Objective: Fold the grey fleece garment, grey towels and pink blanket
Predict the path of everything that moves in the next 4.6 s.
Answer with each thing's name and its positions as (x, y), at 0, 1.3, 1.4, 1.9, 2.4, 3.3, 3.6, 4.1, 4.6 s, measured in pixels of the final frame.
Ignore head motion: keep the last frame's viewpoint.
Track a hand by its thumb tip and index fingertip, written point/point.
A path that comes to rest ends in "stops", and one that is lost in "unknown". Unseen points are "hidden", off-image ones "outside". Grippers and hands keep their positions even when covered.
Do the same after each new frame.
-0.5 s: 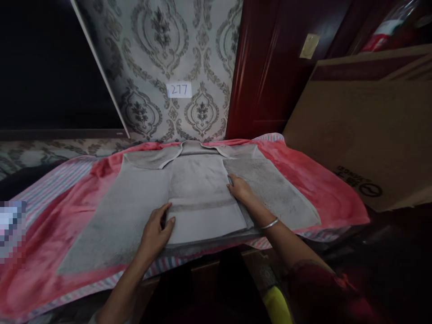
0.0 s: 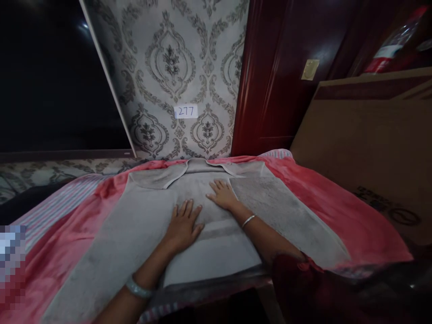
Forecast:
light grey striped towel: (206, 225) (210, 221) (210, 222) (157, 220) (151, 232) (147, 234) stops
left hand: (201, 224)/(201, 206) (187, 220)/(182, 209) (187, 227)/(182, 212) (126, 224)/(127, 209) (148, 242)/(151, 224) (200, 257)/(203, 234) (204, 274)/(213, 251) (182, 197)/(181, 188) (182, 198)/(183, 189)
right hand: (205, 195)/(207, 184) (215, 187)/(214, 181) (216, 185)/(215, 180) (188, 171)/(187, 164) (191, 186)/(187, 177) (264, 217)/(262, 206) (263, 218)/(261, 211) (192, 194)/(194, 181) (218, 187)/(221, 180)

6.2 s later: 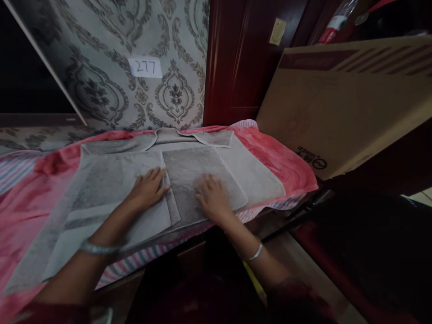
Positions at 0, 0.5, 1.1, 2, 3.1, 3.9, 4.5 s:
left hand: (165, 185)/(164, 171) (159, 200)/(157, 186) (159, 200)/(157, 185) (159, 204)/(159, 189) (130, 213)/(127, 197) (125, 174)/(119, 165) (104, 168)/(112, 161)
right hand: (195, 195)/(196, 181) (219, 197)/(220, 183) (241, 186)/(240, 184) (173, 180)/(170, 168) (137, 170)/(144, 160) (139, 171)/(145, 161) (120, 175)/(117, 166)

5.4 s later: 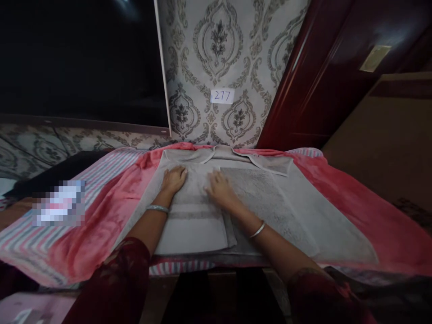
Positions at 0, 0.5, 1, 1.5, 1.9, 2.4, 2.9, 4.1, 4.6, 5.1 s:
darker grey striped towel: (260, 207) (260, 207) (260, 207) (260, 207) (254, 204) (261, 208) (252, 199) (195, 208) stops
left hand: (186, 172)/(186, 169) (186, 173)/(185, 173) (205, 203)/(205, 189) (223, 219)/(224, 202) (222, 218)/(223, 202) (222, 219)/(224, 203) (216, 207)/(218, 193) (179, 173)/(182, 173) (180, 167)/(177, 170) (172, 177)/(169, 178)
right hand: (204, 188)/(207, 175) (228, 211)/(227, 196) (245, 220)/(240, 206) (292, 212)/(292, 203) (288, 206)/(288, 196) (286, 200)/(278, 199) (243, 171)/(237, 164) (239, 186)/(235, 184) stops

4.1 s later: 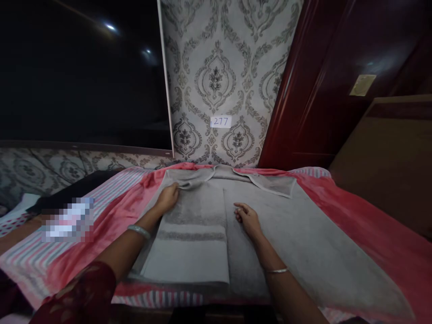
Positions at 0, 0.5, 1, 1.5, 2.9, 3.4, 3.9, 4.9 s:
light grey striped towel: (183, 229) (183, 229) (183, 229) (183, 229) hidden hidden hidden (188, 178)
left hand: (179, 192)/(182, 193) (181, 187)/(178, 189) (172, 196)/(170, 197) (167, 215)/(161, 220) (197, 194)/(194, 185) (187, 191)/(181, 184) (178, 190)/(169, 188) (187, 195)/(182, 173)
right hand: (237, 208)/(234, 205) (237, 208)/(234, 205) (237, 209)/(235, 206) (237, 209)/(234, 207) (203, 195)/(202, 188) (206, 195)/(206, 188) (218, 190)/(222, 183) (205, 178)/(201, 172)

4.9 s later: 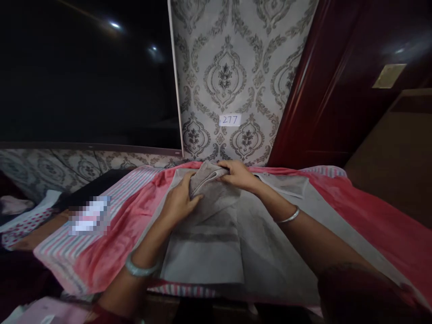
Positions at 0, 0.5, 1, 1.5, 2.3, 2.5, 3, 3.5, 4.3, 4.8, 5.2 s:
light grey striped towel: (201, 178) (191, 179) hidden hidden hidden hidden hidden hidden hidden hidden hidden
darker grey striped towel: (208, 223) (222, 213) (246, 190) (228, 235) (223, 236) (224, 238) (236, 236) stops
left hand: (199, 195)/(194, 173) (189, 222)/(174, 205) (184, 197)/(184, 190) (187, 263)/(195, 252) (188, 209)/(182, 213) (191, 210)/(186, 213) (198, 211)/(194, 215) (197, 217)/(192, 214) (222, 209)/(218, 197) stops
right hand: (217, 178)/(212, 172) (231, 163)/(230, 158) (296, 197)/(286, 186) (290, 251)/(278, 242) (269, 223)/(264, 225) (264, 224)/(262, 226) (276, 217)/(274, 215) unknown

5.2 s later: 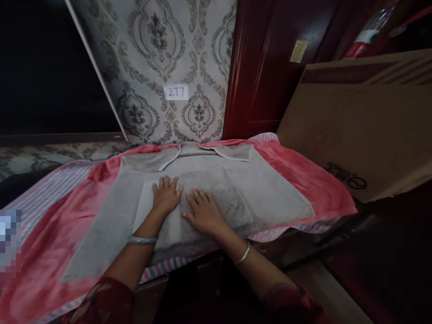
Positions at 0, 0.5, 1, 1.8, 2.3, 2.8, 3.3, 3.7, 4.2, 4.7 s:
left hand: (181, 187)/(175, 178) (181, 188)/(176, 178) (180, 189)/(178, 179) (150, 192)/(142, 181) (155, 179)/(148, 182) (152, 182)/(147, 183) (151, 181)/(146, 183) (153, 181)/(146, 180) (151, 204)/(147, 196) (187, 225)/(185, 206)
right hand: (184, 211)/(188, 193) (228, 201)/(230, 189) (187, 185)/(187, 175) unknown

